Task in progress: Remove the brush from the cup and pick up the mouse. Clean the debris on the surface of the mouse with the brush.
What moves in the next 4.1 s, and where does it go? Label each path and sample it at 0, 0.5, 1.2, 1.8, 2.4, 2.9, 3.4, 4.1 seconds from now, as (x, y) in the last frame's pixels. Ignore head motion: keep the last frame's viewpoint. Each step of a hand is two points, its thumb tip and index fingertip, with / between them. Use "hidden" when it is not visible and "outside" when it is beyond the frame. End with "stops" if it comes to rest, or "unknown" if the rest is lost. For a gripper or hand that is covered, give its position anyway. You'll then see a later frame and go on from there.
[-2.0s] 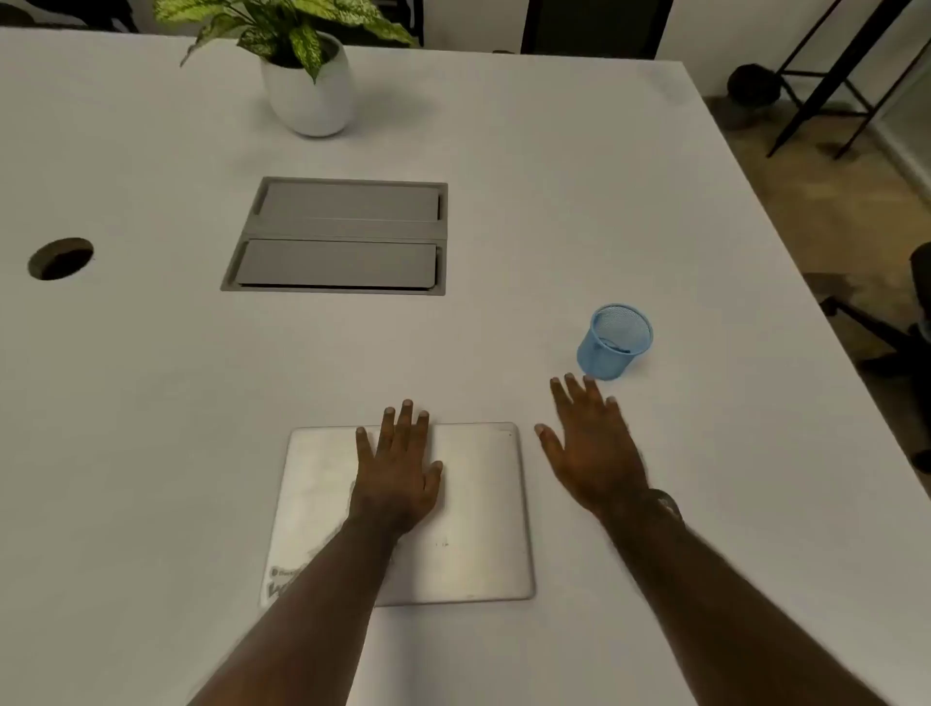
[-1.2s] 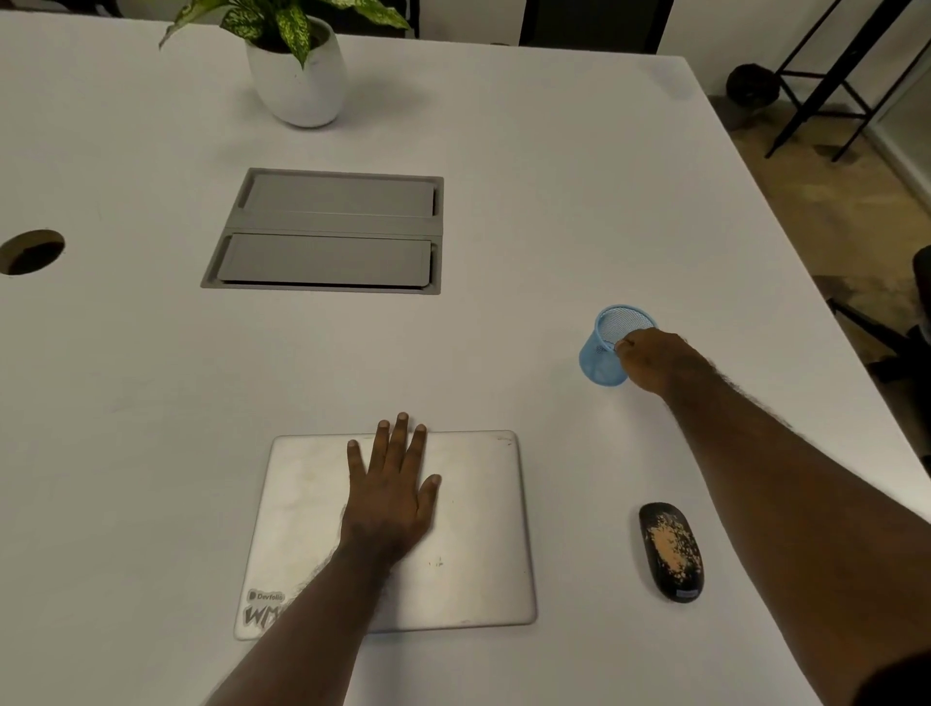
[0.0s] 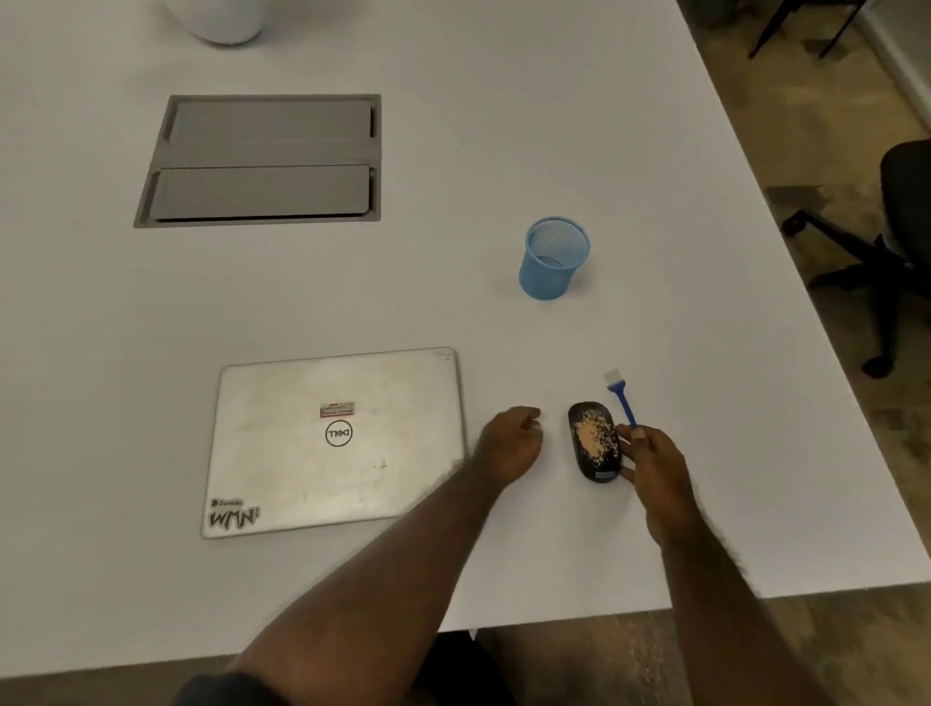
black computer mouse: (594, 441) (599, 442) (635, 474) outside outside outside outside outside
small blue brush: (626, 403) (625, 403) (670, 424) outside outside outside outside outside
left hand: (537, 430)/(539, 417) (571, 445)/(588, 443) (609, 480)/(616, 461) (638, 652)/(664, 626) outside outside outside outside
right hand: (637, 433)/(621, 429) (637, 432)/(619, 429) (683, 462)/(663, 453) outside outside outside outside outside

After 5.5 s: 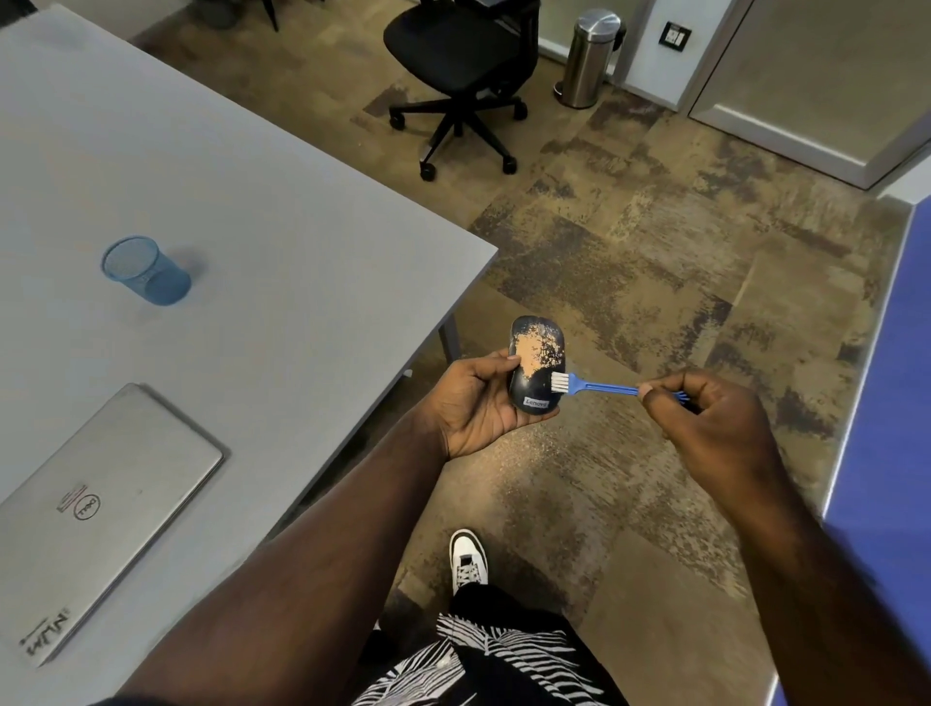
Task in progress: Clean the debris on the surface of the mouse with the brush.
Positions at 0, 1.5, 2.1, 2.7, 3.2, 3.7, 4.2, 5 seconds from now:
black computer mouse: (537, 364) (544, 359) (550, 361) (556, 368) (551, 368) (551, 365) (550, 363) (552, 372)
small blue brush: (612, 389) (630, 367) (620, 351) (631, 340) (619, 360) (636, 347) (647, 358) (608, 357)
left hand: (523, 369)/(548, 358) (517, 341)/(560, 357) (527, 341)/(567, 359) (535, 347)/(574, 362) (529, 344)/(569, 360) (528, 341)/(569, 359) (525, 339)/(571, 359) (532, 350)/(569, 363)
right hand: (644, 385)/(639, 396) (661, 365)/(657, 376) (647, 349)/(644, 357) (659, 338)/(654, 352) (649, 353)/(645, 361) (669, 346)/(660, 358) (674, 354)/(667, 361) (639, 350)/(637, 361)

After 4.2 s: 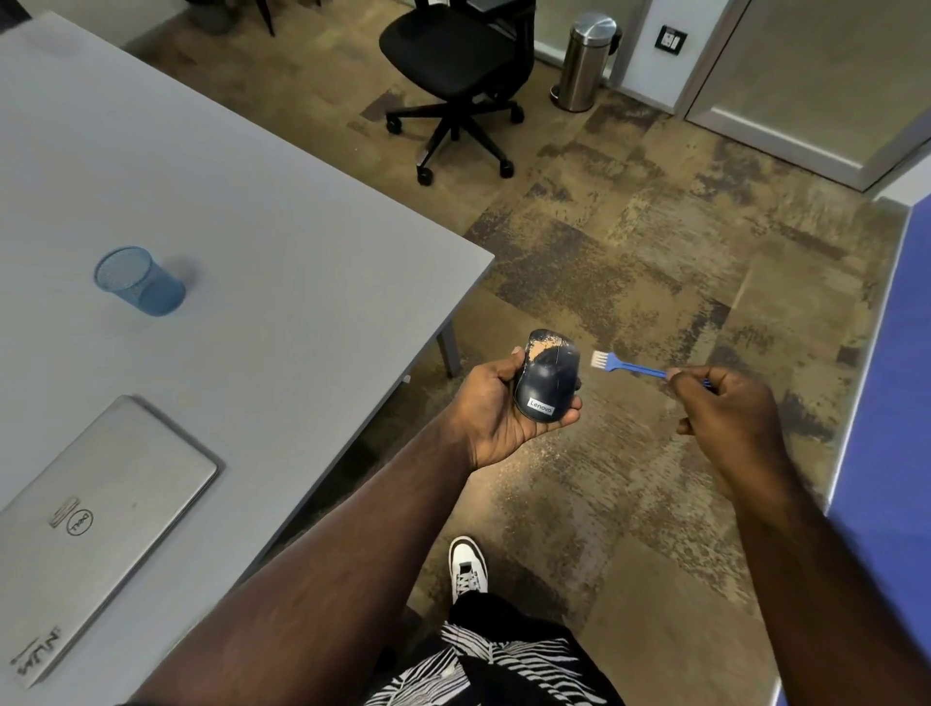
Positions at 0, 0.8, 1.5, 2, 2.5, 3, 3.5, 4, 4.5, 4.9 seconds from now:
small blue brush: (646, 371) (605, 372) (630, 351) (597, 369) (602, 360) (612, 345) (639, 340) (606, 369) (620, 347) (629, 341)
left hand: (522, 352)/(568, 372) (529, 364)/(566, 376) (534, 367)/(567, 376) (536, 368)/(567, 375) (537, 367)/(567, 373) (539, 371)/(569, 369) (541, 368)/(571, 368) (533, 361)/(570, 371) stops
right hand: (672, 367)/(665, 374) (637, 364)/(635, 376) (658, 345)/(653, 359) (627, 354)/(623, 365) (631, 346)/(630, 358) (639, 332)/(639, 344) (661, 330)/(662, 343) (638, 352)/(637, 366) (650, 337)/(646, 347) (649, 333)/(647, 342)

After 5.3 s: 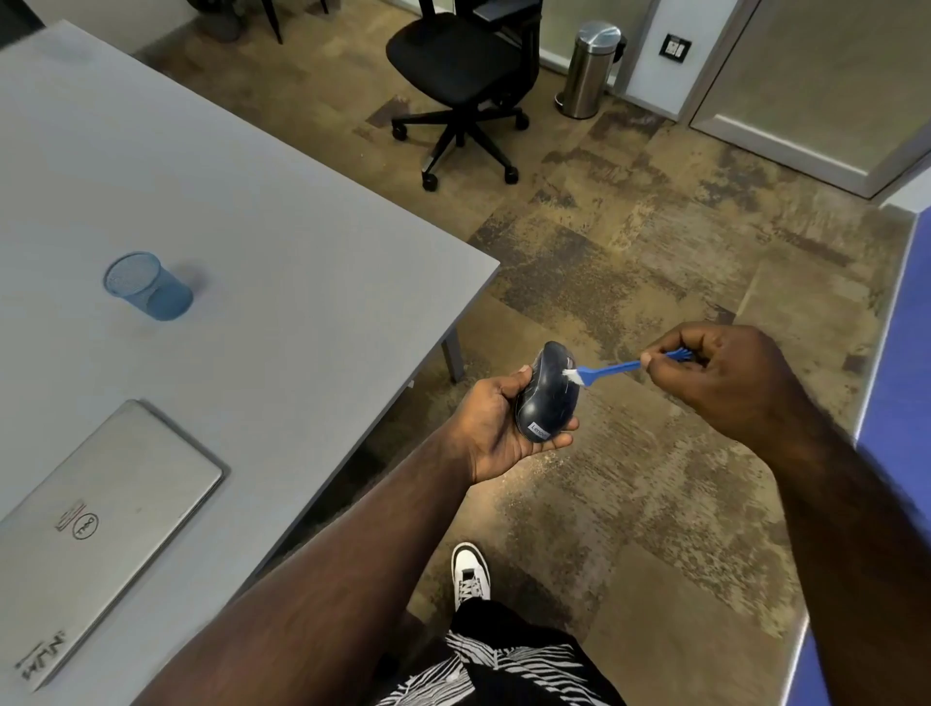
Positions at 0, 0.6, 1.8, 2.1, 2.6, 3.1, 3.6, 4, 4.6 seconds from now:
small blue brush: (620, 367) (625, 358) (603, 393) (635, 346) (600, 389) (622, 361) (589, 385) (605, 356) (612, 344)
left hand: (530, 372)/(565, 384) (524, 369)/(567, 386) (513, 368)/(553, 375) (514, 369)/(558, 382) (517, 366)/(558, 382) (525, 366)/(558, 380) (528, 365)/(555, 369) (536, 368)/(554, 357) (546, 375)/(561, 355)
right hand: (643, 356)/(643, 362) (650, 352)/(650, 357) (627, 380)/(631, 389) (665, 342)/(660, 351) (633, 375)/(624, 383) (650, 354)/(638, 359) (621, 373)/(612, 375) (633, 348)/(624, 354) (642, 332)/(634, 343)

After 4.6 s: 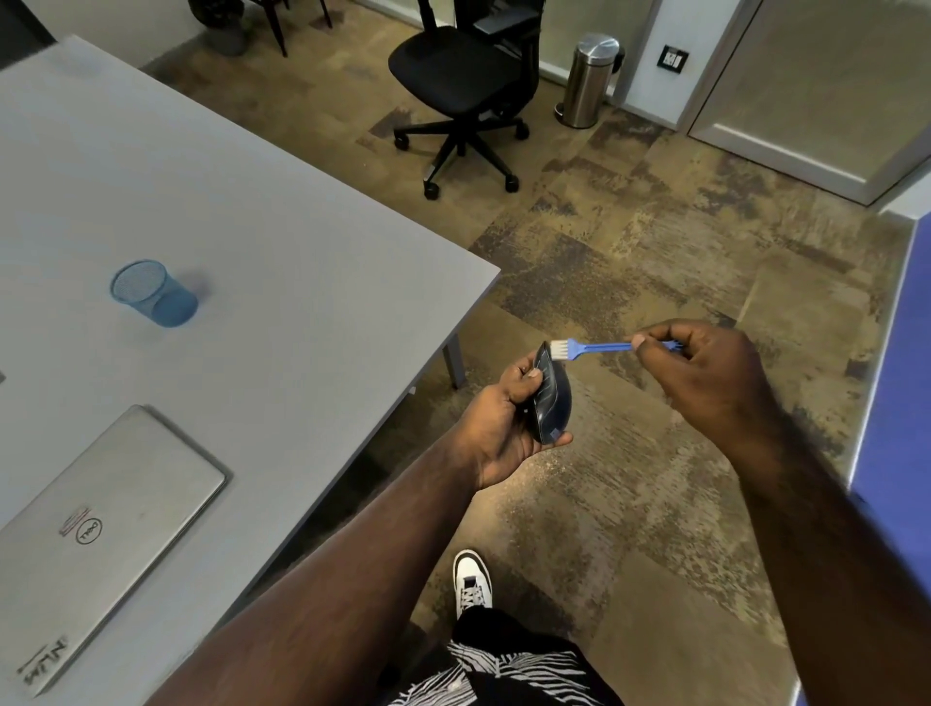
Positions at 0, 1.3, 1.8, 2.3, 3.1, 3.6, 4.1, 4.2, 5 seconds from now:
black computer mouse: (551, 393) (544, 398) (548, 398) (552, 401) (544, 396) (535, 398) (533, 392) (532, 390) (525, 393)
small blue brush: (610, 348) (596, 396) (604, 373) (605, 353) (592, 402) (587, 376) (611, 346) (595, 365) (608, 350)
left hand: (545, 379)/(560, 359) (542, 388)/(551, 359) (544, 380)/(553, 357) (540, 381)/(553, 356) (532, 378)/(549, 354) (528, 356)/(573, 380) (509, 355)/(564, 376) (508, 354)/(562, 375) (502, 357)/(552, 378)
right hand: (639, 336)/(632, 347) (615, 384)/(609, 387) (628, 363)/(619, 362) (629, 351)/(620, 343) (613, 391)/(602, 385) (615, 367)/(604, 361) (634, 341)/(623, 336) (621, 359)/(612, 356) (632, 346)/(623, 338)

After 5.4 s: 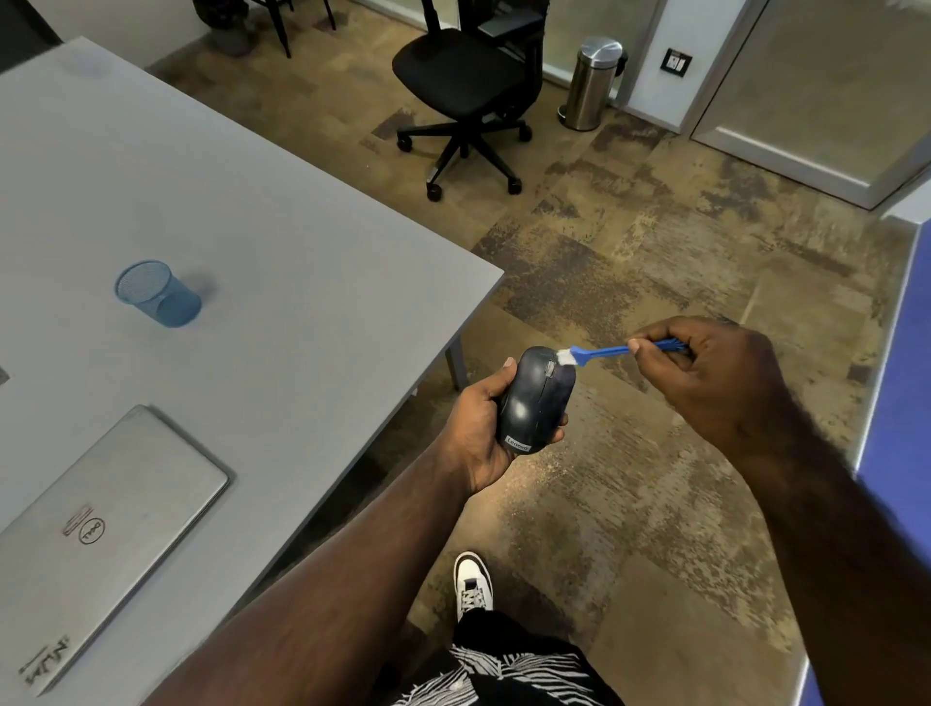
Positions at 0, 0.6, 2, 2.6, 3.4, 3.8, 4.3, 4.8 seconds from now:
black computer mouse: (535, 400) (533, 399) (512, 388) (515, 386) (533, 388) stops
small blue brush: (612, 351) (616, 358) (580, 404) (578, 378) (587, 365) (600, 352) (603, 346) (605, 353)
left hand: (516, 365)/(560, 383) (512, 365)/(553, 381) (492, 361)/(531, 367) (487, 358)/(535, 367) (507, 359)/(548, 370) (516, 361)/(552, 371) stops
right hand: (635, 345)/(631, 343) (639, 353)/(631, 349) (598, 403)/(592, 396) (601, 377)/(595, 368) (615, 366)/(599, 354) (624, 348)/(611, 337) stops

